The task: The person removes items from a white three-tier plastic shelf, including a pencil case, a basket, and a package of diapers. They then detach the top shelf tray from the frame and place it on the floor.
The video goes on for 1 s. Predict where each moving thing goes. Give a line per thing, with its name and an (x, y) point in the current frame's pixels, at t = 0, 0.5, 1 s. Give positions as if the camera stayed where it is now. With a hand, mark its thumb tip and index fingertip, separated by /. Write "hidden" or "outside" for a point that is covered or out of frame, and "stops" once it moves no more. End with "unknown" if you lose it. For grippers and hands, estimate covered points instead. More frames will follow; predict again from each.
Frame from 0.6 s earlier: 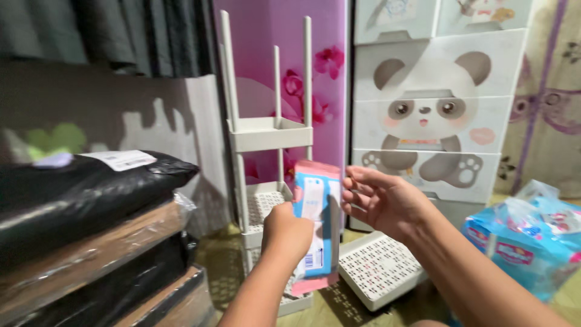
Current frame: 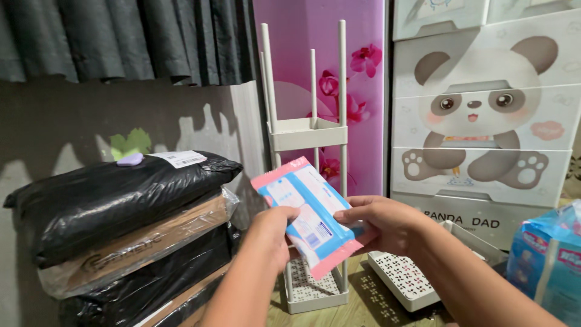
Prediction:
blue and pink wipes packet: (306, 216) (364, 278) (253, 176)
left hand: (297, 209)/(304, 210) (315, 244)/(311, 247) (268, 171)/(260, 175)
right hand: (337, 214)/(330, 213) (376, 258)/(374, 253) (258, 201)/(257, 187)

